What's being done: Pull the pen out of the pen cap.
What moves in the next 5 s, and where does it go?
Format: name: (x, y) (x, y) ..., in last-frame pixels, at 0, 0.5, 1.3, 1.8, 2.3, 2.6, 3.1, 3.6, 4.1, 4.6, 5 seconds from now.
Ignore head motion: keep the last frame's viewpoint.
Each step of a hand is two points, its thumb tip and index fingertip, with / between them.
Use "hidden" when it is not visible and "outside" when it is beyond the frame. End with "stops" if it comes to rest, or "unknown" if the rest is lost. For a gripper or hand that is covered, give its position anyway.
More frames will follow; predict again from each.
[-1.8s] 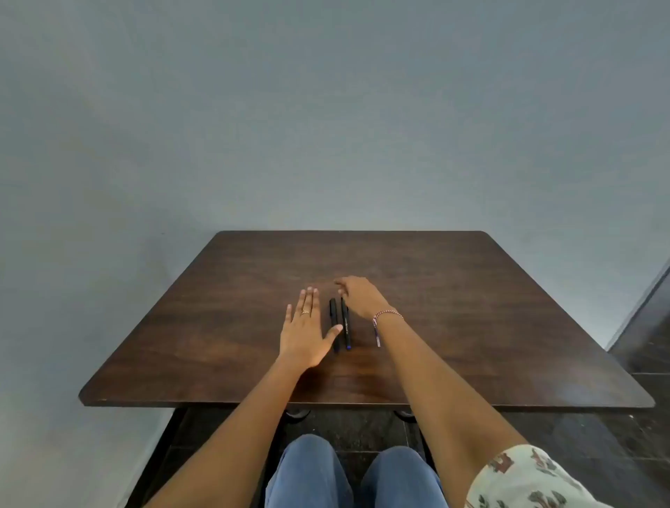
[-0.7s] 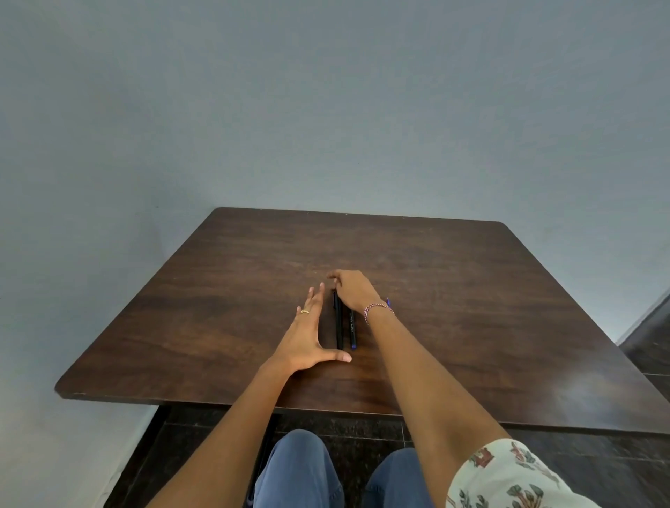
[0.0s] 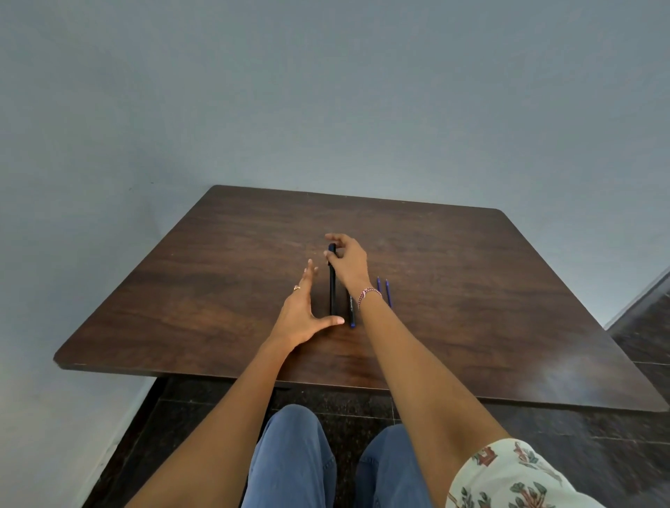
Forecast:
black pen barrel: (333, 290) (331, 292) (316, 318) (311, 318) (310, 319) (309, 314) (301, 311) (303, 312) (310, 308) (308, 308) (303, 314)
black pen cap: (332, 253) (335, 249) (319, 271) (306, 270) (306, 269) (302, 266) (292, 266) (288, 265) (307, 276) hidden hidden
left hand: (344, 319)/(308, 258) (336, 315)/(312, 263) (319, 274)/(328, 274) (305, 269)/(322, 267) (307, 266)/(317, 274) (303, 263)/(317, 263) (291, 263)/(298, 261) (287, 261)/(287, 266) (314, 280)/(307, 270) (306, 273)/(309, 271) (291, 260)/(302, 257)
right hand: (327, 253)/(329, 237) (332, 262)/(320, 259) (316, 288)/(303, 285) (310, 291)/(303, 299) (306, 296)/(303, 302) (306, 293)/(299, 299) (298, 294)/(287, 297) (302, 292)/(293, 288) (311, 288)/(304, 284) (308, 289)/(302, 288) (301, 293)/(296, 287)

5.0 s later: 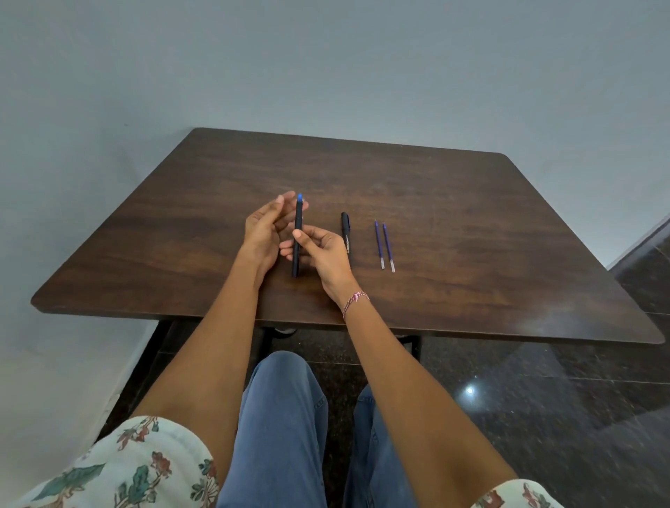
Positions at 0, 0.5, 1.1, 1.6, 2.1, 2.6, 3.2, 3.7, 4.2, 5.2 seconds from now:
left hand: (282, 199)/(294, 196) (299, 209)/(314, 203) (295, 205)/(310, 202) (295, 207)/(301, 199) (291, 207)/(284, 191) (289, 210)/(297, 195) (287, 211)/(295, 196) (288, 208)/(290, 192) (289, 205)/(287, 189) (288, 209)/(283, 189)

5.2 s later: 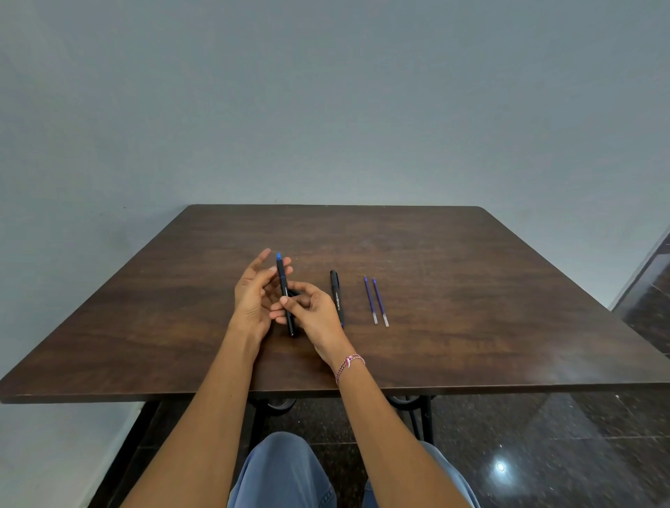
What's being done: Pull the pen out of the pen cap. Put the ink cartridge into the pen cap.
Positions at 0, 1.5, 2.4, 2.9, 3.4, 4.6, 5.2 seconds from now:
black pen barrel: (288, 311) (286, 316) (293, 324) (293, 322) (302, 311) (296, 308) (287, 323)
blue-tipped pen grip section: (280, 263) (277, 269) (263, 270) (252, 270) (269, 281) hidden hidden
dark used ink cartridge: hidden hidden (272, 286) (275, 281) (294, 265) (282, 268) (269, 275)
left hand: (276, 270)/(270, 251) (278, 267)/(280, 258) (266, 263)/(264, 257) (258, 264)/(243, 260) (270, 282)/(263, 277) (282, 272)/(282, 266) (269, 269)/(269, 263)
right hand: (281, 298)/(282, 283) (278, 302)/(278, 285) (276, 300)/(278, 297) (281, 296)/(281, 295) (296, 283)/(296, 279) (288, 289)/(289, 293) (275, 299)/(278, 302)

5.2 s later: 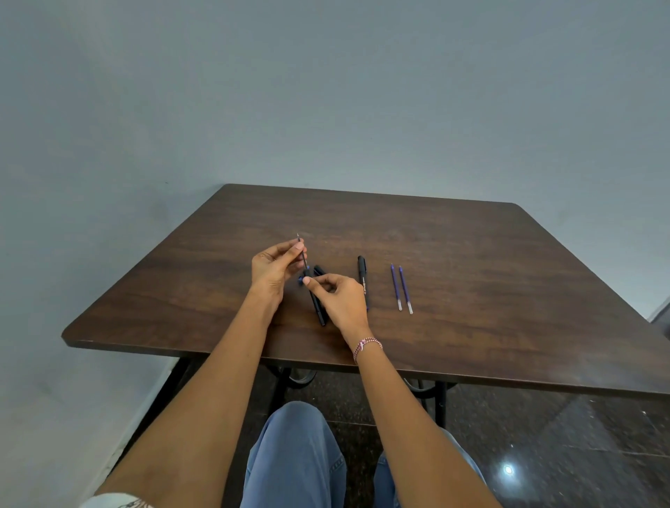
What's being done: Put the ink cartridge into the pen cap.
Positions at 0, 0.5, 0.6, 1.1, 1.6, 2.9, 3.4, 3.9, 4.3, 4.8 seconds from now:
black pen barrel: (315, 302) (311, 310) (313, 309) (314, 305) (312, 302) (354, 264) (345, 262) (353, 270) (356, 271) (358, 274)
dark used ink cartridge: (303, 255) (289, 241) (279, 233) (268, 271) (269, 278) (275, 275) stops
blue ink cartridge: (405, 290) (405, 290) (405, 290) (405, 290) (405, 290) (405, 290) (405, 290) (414, 299) (410, 287) (410, 271)
left hand: (301, 249)/(302, 244) (280, 219)/(277, 215) (267, 213)/(263, 209) (273, 249)/(268, 248) (280, 259)/(272, 257) (359, 275)/(353, 263) (352, 269)/(342, 264) (359, 277)/(350, 273) (362, 279)/(355, 273) (363, 284)/(356, 276)
right hand: (305, 278)/(308, 282) (296, 286)/(302, 289) (297, 286)/(303, 289) (301, 281)/(305, 285) (304, 276)/(308, 279) (356, 253)/(359, 255) (402, 279)/(403, 275) (409, 288)/(407, 282) (410, 274)/(415, 261) (414, 262)/(428, 246)

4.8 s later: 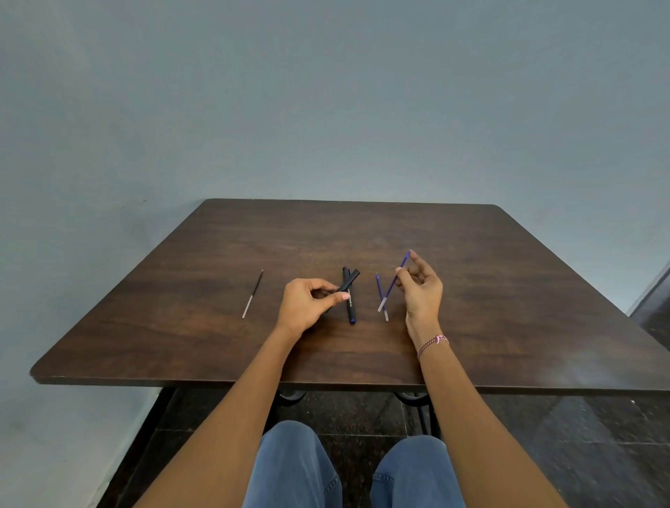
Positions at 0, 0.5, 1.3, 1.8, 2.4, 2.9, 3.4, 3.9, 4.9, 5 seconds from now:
black pen barrel: (343, 287) (348, 290) (349, 293) (349, 291) (350, 294) (350, 292) (341, 279) (290, 262) (259, 261) (259, 260)
blue ink cartridge: (395, 281) (395, 275) (402, 270) (401, 270) (392, 270) (375, 272) (362, 253) (288, 224) (241, 232) (241, 232)
left hand: (349, 296)/(341, 289) (350, 301)/(345, 292) (351, 303)/(346, 294) (351, 303)/(346, 294) (351, 305)/(347, 296) (351, 302)/(345, 293) (344, 289)/(338, 283) (295, 263)/(292, 266) (263, 261)/(262, 266) (263, 261)/(262, 266)
right hand: (398, 271)/(412, 253) (403, 267)/(426, 254) (410, 264)/(436, 254) (410, 265)/(435, 255) (392, 268)/(413, 254) (386, 267)/(385, 260) (392, 261)/(389, 251) (398, 256)/(393, 250) (284, 282)/(291, 289) (283, 283)/(288, 287)

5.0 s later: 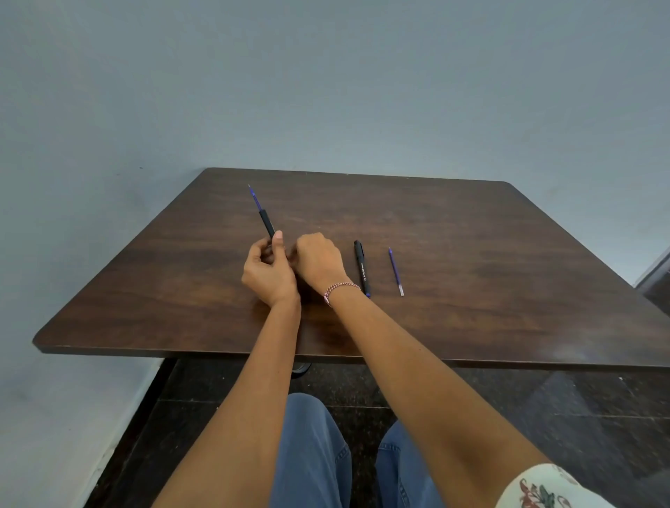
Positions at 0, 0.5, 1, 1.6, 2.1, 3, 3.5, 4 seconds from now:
black pen barrel: (270, 230) (329, 237) (348, 252) (358, 263) stops
blue-tipped pen grip section: hidden (371, 214) (405, 229) (420, 226) (412, 227) (389, 238) stops
blue ink cartridge: (254, 198) (334, 206) (369, 222) (388, 240) (387, 244) hidden hidden hidden
left hand: (275, 231)/(273, 237) (334, 245)/(329, 246) (352, 258)/(348, 258) (361, 271)/(355, 265) (361, 273)/(356, 267) (358, 272)/(352, 264) stops
right hand: (293, 255)/(299, 260) (364, 223)/(377, 219) (398, 234)/(413, 218) (409, 230)/(428, 220) (405, 231)/(424, 219) (392, 236)/(394, 229) (385, 236)/(390, 230) (386, 237)/(387, 222)

